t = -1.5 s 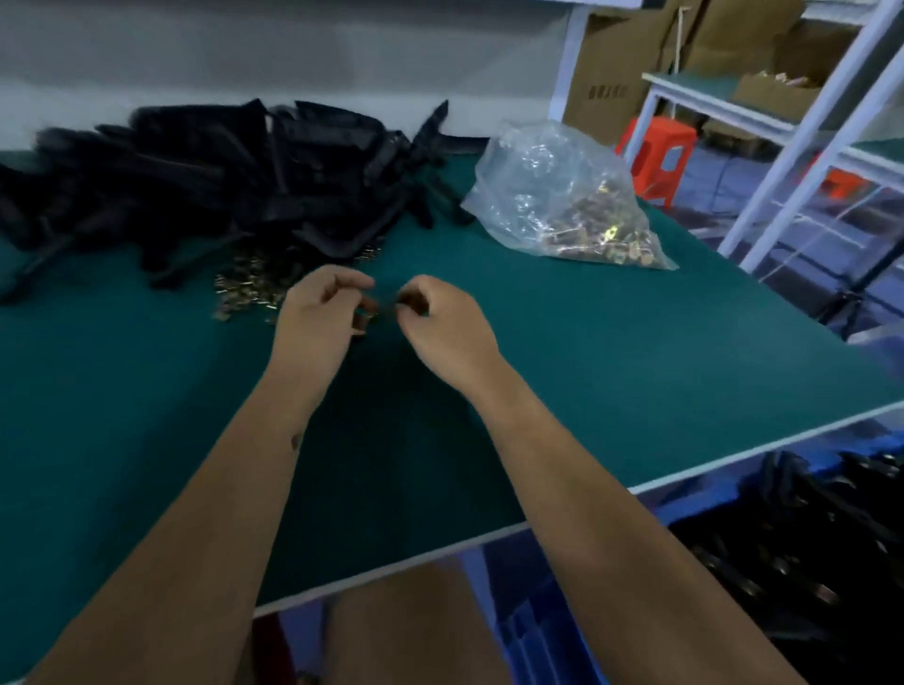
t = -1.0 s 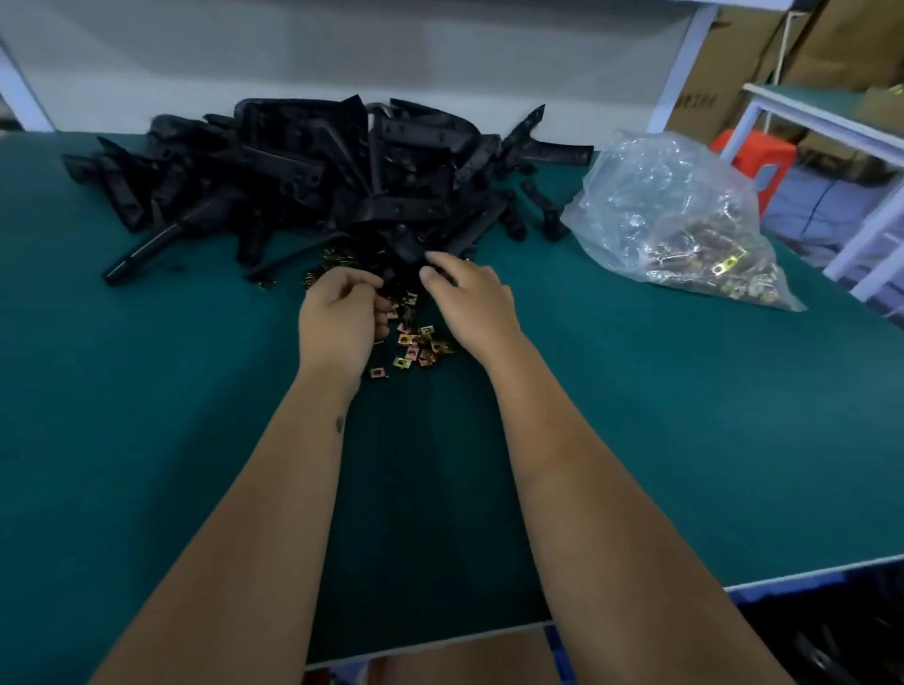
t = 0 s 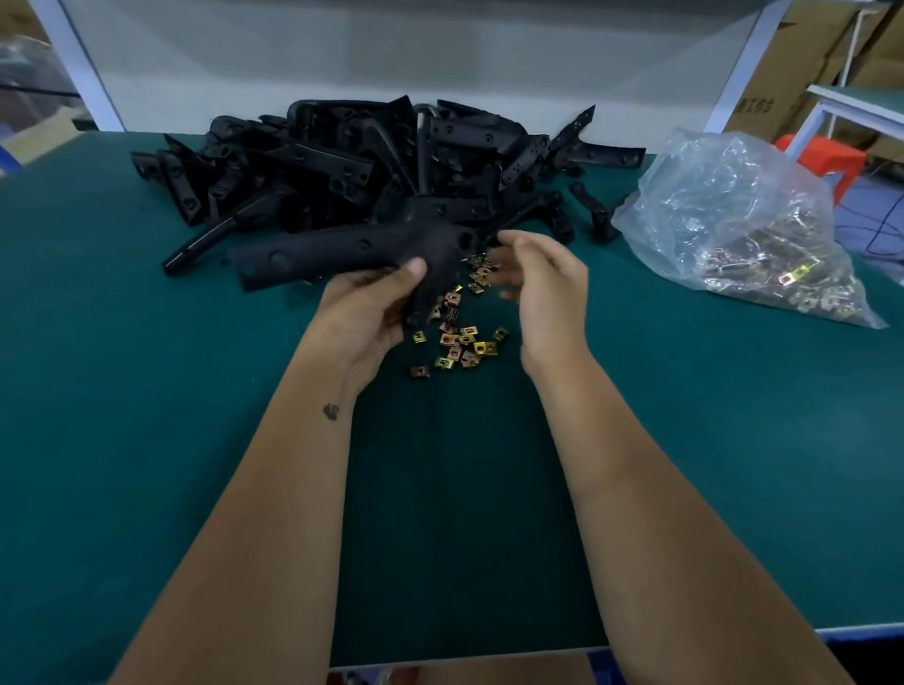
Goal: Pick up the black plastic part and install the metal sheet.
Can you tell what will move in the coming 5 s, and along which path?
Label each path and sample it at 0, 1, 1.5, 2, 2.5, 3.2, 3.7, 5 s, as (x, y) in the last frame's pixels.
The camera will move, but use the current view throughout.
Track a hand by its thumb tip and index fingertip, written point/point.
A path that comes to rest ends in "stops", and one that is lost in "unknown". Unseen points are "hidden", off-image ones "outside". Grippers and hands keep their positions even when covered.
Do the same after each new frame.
black angled plastic part: (370, 246) (332, 256) (338, 257) (370, 255) (386, 259) (380, 262) (378, 263) (385, 252)
small brass metal clip: hidden hidden (464, 324) (454, 267) (463, 254) (458, 253) (454, 252) (459, 265)
left hand: (419, 265)/(425, 261) (387, 275)/(378, 269) (391, 275)/(385, 269) (416, 269)/(417, 263) (426, 261)/(444, 253) (423, 264)/(440, 257) (420, 264)/(439, 258) (430, 267)/(429, 251)
right hand: (519, 246)/(498, 237) (519, 286)/(506, 262) (468, 324)/(457, 319) (462, 274)/(449, 255) (463, 257)/(456, 256) (462, 253)/(454, 255) (459, 254)/(453, 254) (456, 269)/(459, 269)

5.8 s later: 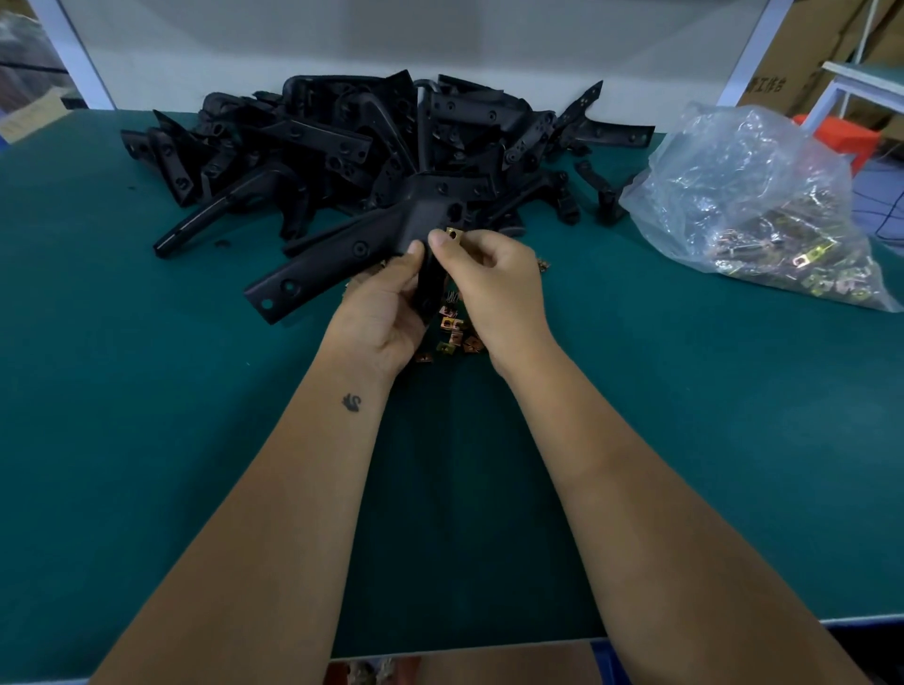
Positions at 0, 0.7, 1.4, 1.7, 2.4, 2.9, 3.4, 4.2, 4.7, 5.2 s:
black angled plastic part: (380, 236) (383, 232) (381, 234) (353, 234) (352, 238) (354, 235) (352, 233) (362, 231) stops
small brass metal clip: (453, 233) (459, 227) (433, 221) (424, 218) (417, 210) (417, 206) (413, 200) (426, 202) (425, 197) (439, 203)
small brass metal clip: hidden hidden hidden (502, 319) (476, 279) (456, 249) (443, 250) stops
left hand: (426, 252)/(436, 249) (433, 251)/(443, 249) (428, 246)/(433, 247) (404, 244)/(410, 236) (403, 246)/(410, 237) (400, 243)/(414, 233) (398, 241)/(414, 230) (409, 243)/(424, 231) (413, 243)/(423, 226) (425, 247)/(431, 238)
right hand: (435, 235)/(435, 269) (434, 225)/(448, 279) (446, 230)/(464, 281) (513, 310)/(486, 310) (489, 301)/(497, 292) (450, 264)/(459, 239) (445, 263)/(441, 247) (444, 261)/(439, 255) (427, 251)/(439, 253) (420, 257)/(435, 254)

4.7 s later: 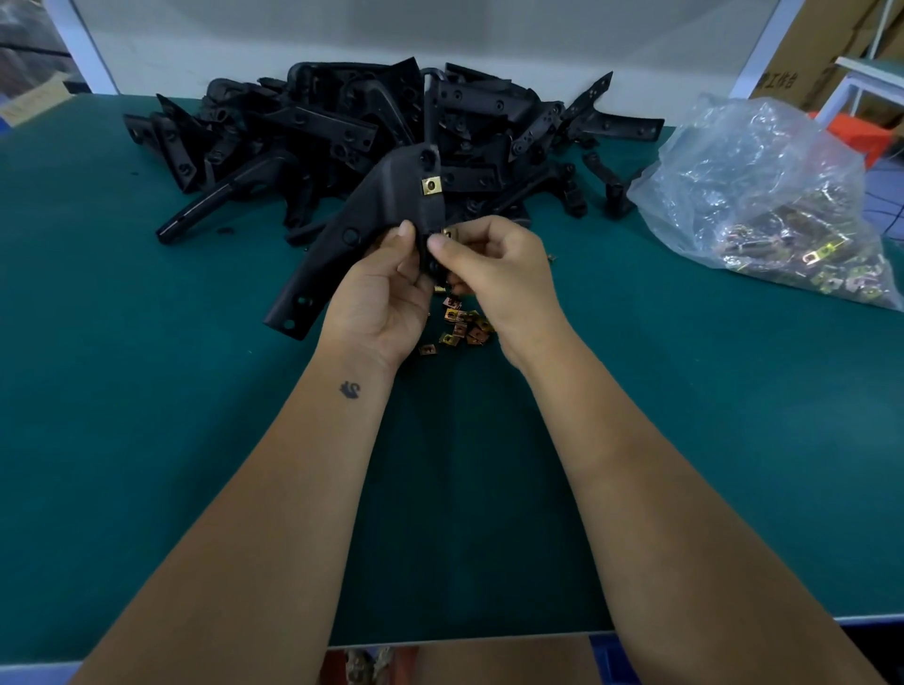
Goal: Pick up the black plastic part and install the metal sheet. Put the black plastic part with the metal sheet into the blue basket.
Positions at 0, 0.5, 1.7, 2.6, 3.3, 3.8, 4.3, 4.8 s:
black angled plastic part: (366, 215) (369, 218) (656, 232) outside hidden hidden hidden hidden
black angled plastic part: hidden hidden hidden hidden hidden hidden (461, 220) (585, 216)
small brass metal clip: (431, 185) (445, 191) (773, 225) outside hidden hidden hidden hidden
small brass metal clip: (446, 233) (446, 239) hidden outside hidden hidden hidden hidden
left hand: (418, 233)/(428, 215) (430, 237)/(436, 227) (563, 225)/(562, 230) outside (886, 393)/outside (365, 252)/(396, 254) (397, 259)/(422, 255) (419, 247)/(432, 224)
right hand: (431, 241)/(444, 243) (425, 246)/(440, 244) (707, 261)/(727, 285) outside outside/(903, 353) (513, 267)/(503, 262) (461, 217)/(461, 225) (627, 233)/(634, 213)

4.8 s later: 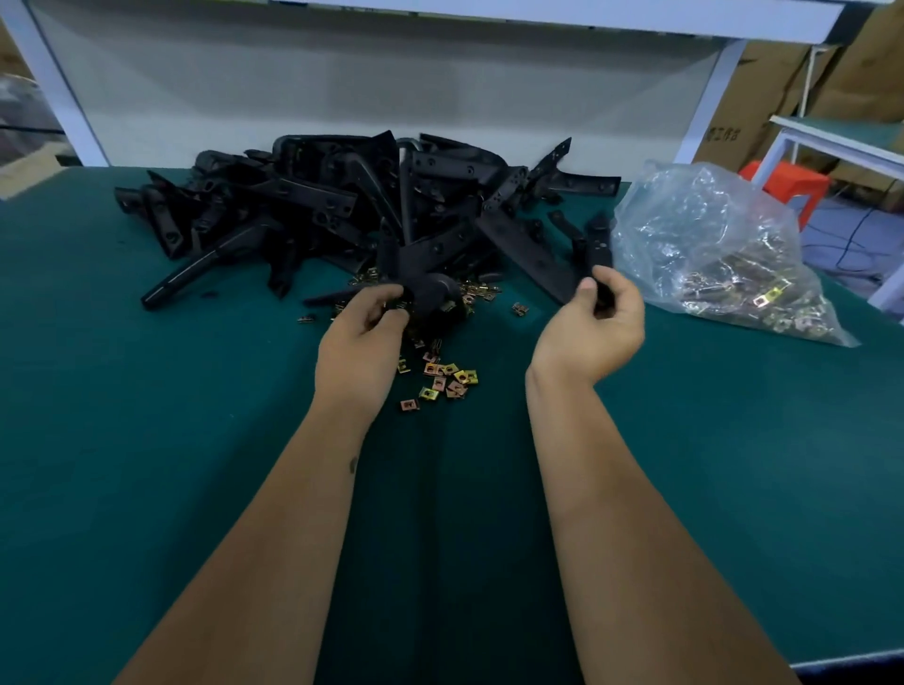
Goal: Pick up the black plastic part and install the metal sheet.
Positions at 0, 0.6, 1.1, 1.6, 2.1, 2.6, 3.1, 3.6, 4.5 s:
black angled plastic part: (551, 273) (290, 271) (294, 281) (333, 282) (358, 283) (370, 284) stops
small brass metal clip: hidden hidden hidden (433, 290) (442, 274) (448, 272) (447, 276) (451, 272) hidden
left hand: (397, 307)/(409, 285) (327, 280)/(334, 270) (335, 285)/(338, 286) (366, 284)/(364, 282) (393, 276)/(398, 273) (409, 282)/(411, 275) (408, 282)/(411, 275) (422, 298)/(422, 282) (419, 298)/(418, 280)
right hand: (590, 287)/(594, 269) (419, 290)/(418, 264) (386, 363)/(394, 351) (442, 296)/(431, 277) (437, 290)/(440, 280) (449, 281)/(450, 262) (449, 279)/(458, 267) (448, 275)/(462, 268) (435, 273)/(443, 265)

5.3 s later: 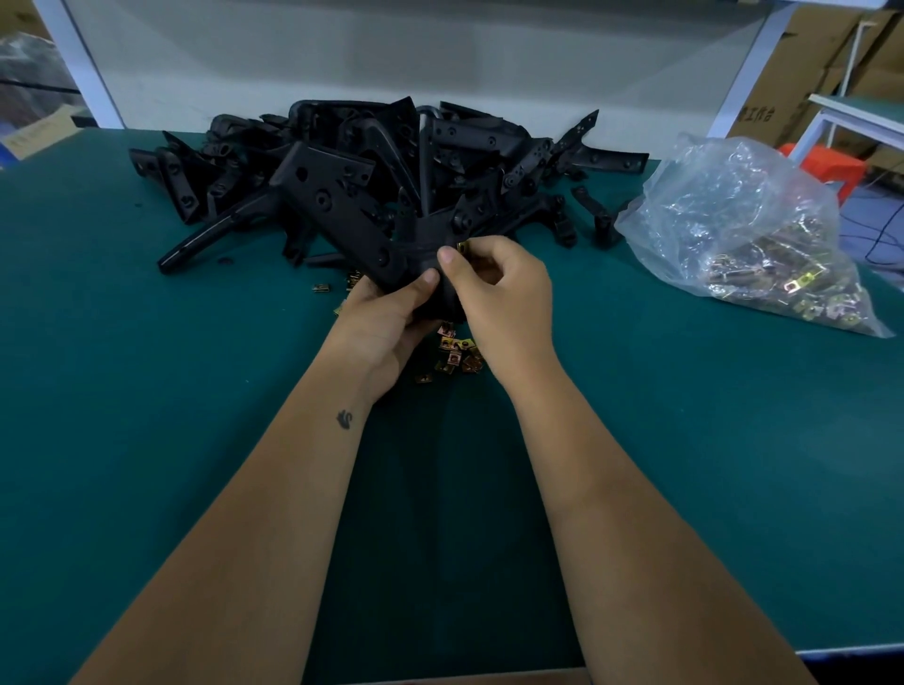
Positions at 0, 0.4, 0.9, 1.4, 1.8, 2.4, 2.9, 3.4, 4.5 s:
black angled plastic part: (387, 260) (296, 264) (338, 244) (357, 248) (359, 251) (373, 252) (369, 254) stops
small brass metal clip: (460, 247) (357, 217) (403, 220) (420, 235) (422, 238) (424, 221) (422, 231) (414, 229) (414, 228)
small brass metal clip: hidden hidden hidden hidden (483, 293) (453, 263) (446, 256) (438, 276) (431, 276)
left hand: (433, 276)/(435, 252) (354, 261)/(349, 249) (382, 259)/(379, 249) (393, 267)/(393, 253) (392, 269)/(395, 256) (411, 264)/(413, 251) (406, 265)/(413, 254) (402, 254)/(415, 248) (397, 255)/(408, 246)
right hand: (446, 248)/(450, 249) (557, 277)/(548, 249) (493, 300)/(487, 282) (465, 304)/(463, 282) (473, 302)/(483, 299) (451, 274)/(453, 254) (448, 268)/(451, 248) (435, 281)/(439, 267) (429, 281)/(433, 270)

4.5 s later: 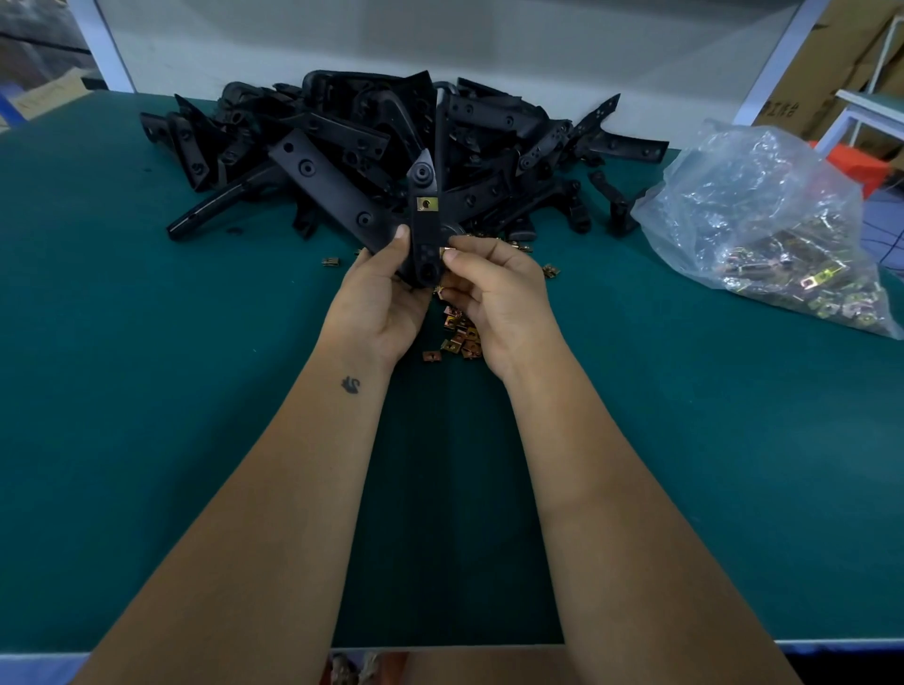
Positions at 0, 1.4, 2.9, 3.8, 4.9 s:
black angled plastic part: (374, 227) (376, 227) (364, 231) (387, 223) outside
small brass metal clip: (428, 203) (433, 205) (428, 197) (449, 180) hidden
small brass metal clip: (444, 253) (441, 250) (446, 244) (468, 231) hidden
left hand: (409, 230)/(421, 221) (414, 233)/(414, 219) (409, 222)/(439, 225) (422, 225)/(427, 222) outside
right hand: (440, 258)/(446, 247) (436, 257)/(448, 249) (424, 244)/(457, 282) (443, 237)/(463, 240) outside

